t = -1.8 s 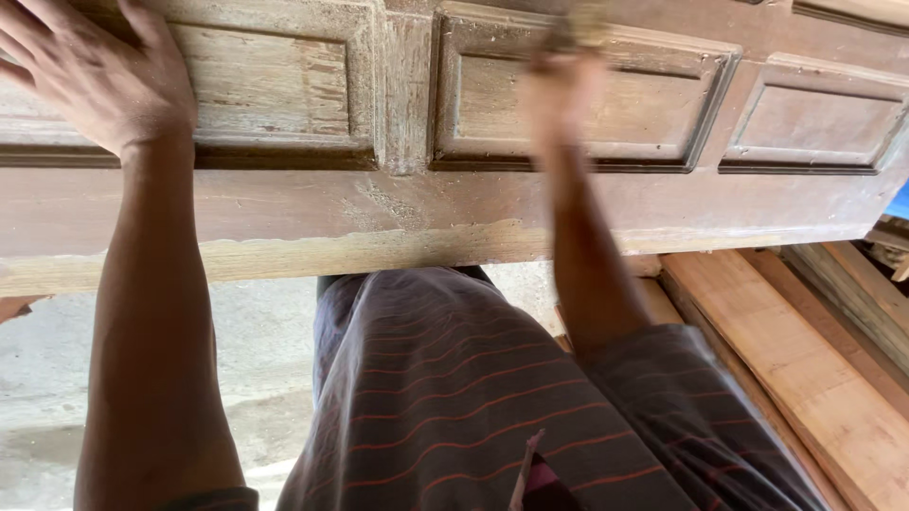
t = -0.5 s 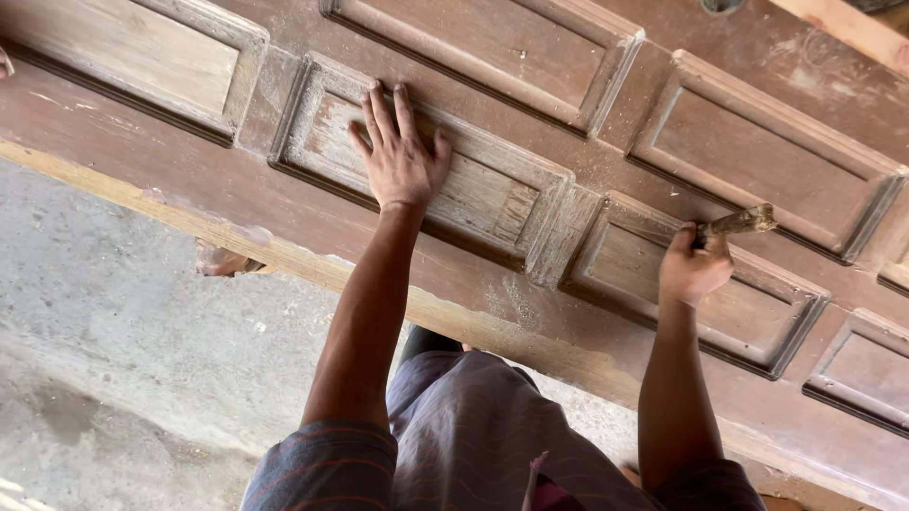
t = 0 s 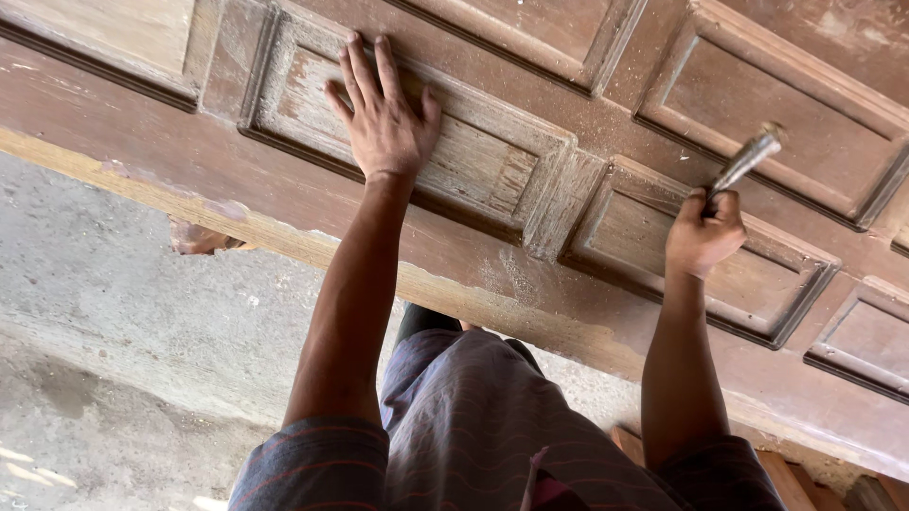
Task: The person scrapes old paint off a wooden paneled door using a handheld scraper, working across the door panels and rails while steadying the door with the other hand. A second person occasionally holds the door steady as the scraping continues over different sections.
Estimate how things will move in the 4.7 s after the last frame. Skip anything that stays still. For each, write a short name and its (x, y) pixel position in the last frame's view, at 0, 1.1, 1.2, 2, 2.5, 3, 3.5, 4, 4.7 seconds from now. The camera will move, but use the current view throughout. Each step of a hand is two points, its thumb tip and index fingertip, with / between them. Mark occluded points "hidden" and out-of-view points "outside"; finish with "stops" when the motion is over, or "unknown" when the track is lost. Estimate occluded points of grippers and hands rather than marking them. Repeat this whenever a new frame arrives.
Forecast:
wooden-handled scraper: (739, 166) (727, 157) (727, 156) (733, 152) (730, 153) (727, 153) (719, 147) (694, 146) (716, 157)
right hand: (705, 192)/(704, 197) (704, 194)/(704, 202) (704, 193)/(704, 202) (713, 192)/(716, 199) (714, 194)/(712, 201) (711, 188)/(711, 200) (704, 180)/(706, 190) (681, 185)/(679, 188) (661, 170)/(677, 174)

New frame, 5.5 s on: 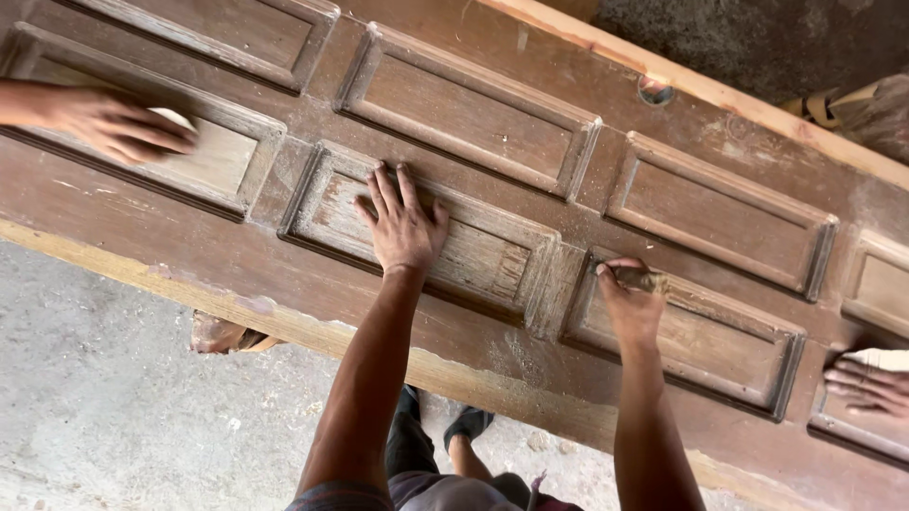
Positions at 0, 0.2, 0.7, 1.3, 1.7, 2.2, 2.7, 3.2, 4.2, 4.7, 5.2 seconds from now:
wooden-handled scraper: (633, 277) (657, 282) (681, 283) (639, 265) (688, 293) (620, 263) (693, 288) (733, 291) (658, 276) (732, 309) (735, 316)
left hand: (436, 203)/(394, 165) (435, 202)/(395, 165) (435, 203)/(395, 162) (431, 206)/(390, 168) (424, 208)/(384, 172) (422, 207)/(383, 171) (427, 209)/(386, 170) (431, 206)/(390, 167) (426, 208)/(385, 169) (422, 207)/(380, 172) (419, 208)/(378, 173)
right hand: (620, 268)/(624, 266) (638, 278)/(639, 278) (700, 265)/(682, 253) (631, 257)/(639, 252) (668, 277)/(667, 278) (629, 276)/(628, 273) (665, 278)/(665, 276) (695, 271)/(696, 273) (653, 278)/(653, 278) (696, 292)/(693, 292) (696, 292)/(690, 290)

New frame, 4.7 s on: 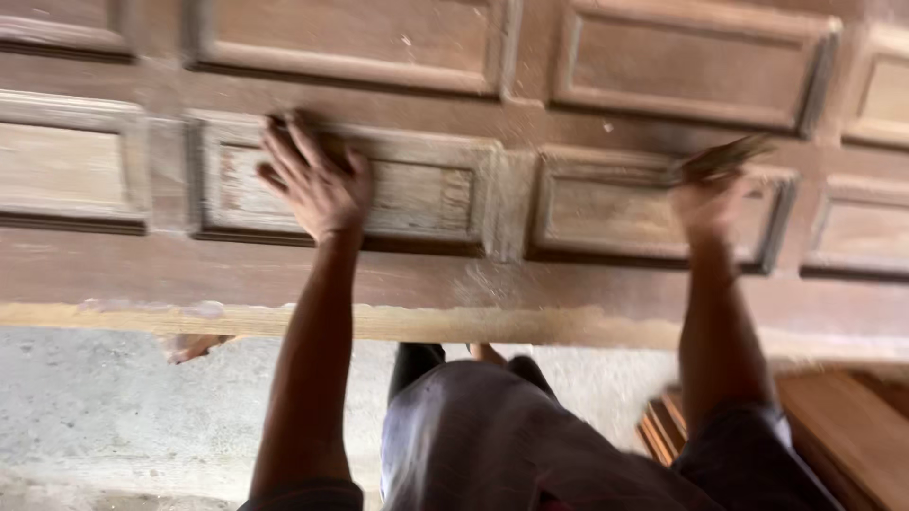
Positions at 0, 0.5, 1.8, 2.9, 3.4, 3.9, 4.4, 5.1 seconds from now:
wooden-handled scraper: (717, 159) (720, 166) (698, 143) (781, 162) (656, 157) (602, 142) (616, 141) (729, 166)
right hand: (676, 150)/(672, 150) (675, 150)/(668, 150) (660, 136)/(662, 131) (737, 146)/(733, 141) (645, 150)/(641, 148) (619, 147)/(614, 149) (609, 149)/(620, 123) (711, 153)/(704, 156)

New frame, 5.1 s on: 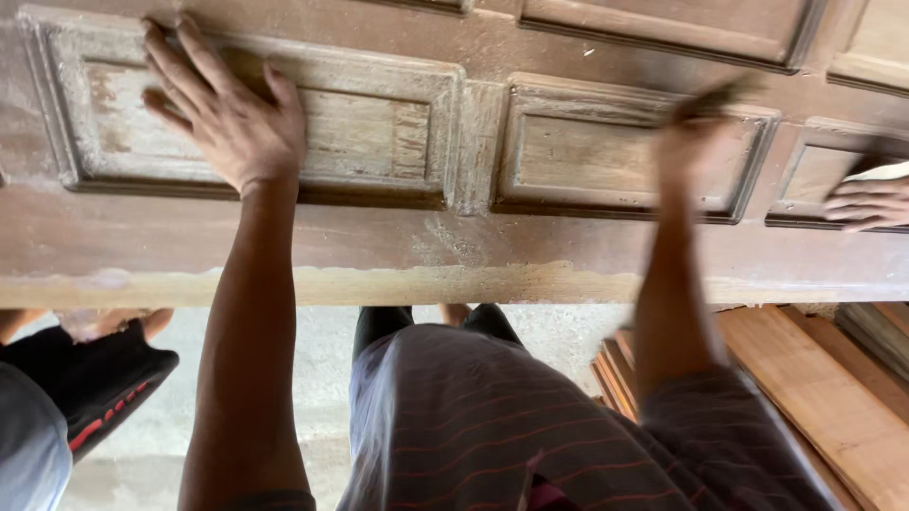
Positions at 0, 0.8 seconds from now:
right hand: (693, 85)/(685, 87) (717, 60)/(705, 58)

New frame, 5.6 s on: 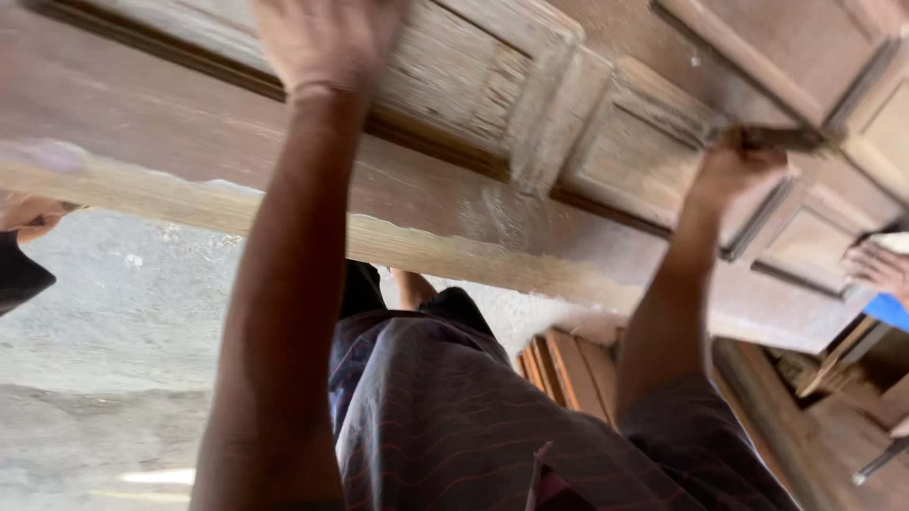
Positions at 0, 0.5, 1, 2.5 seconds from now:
wooden-handled scraper: (774, 139) (698, 116) (672, 91) (703, 254)
right hand: (726, 103)/(745, 103) (679, 107)/(702, 103) (657, 99)/(672, 92) (687, 236)/(684, 237)

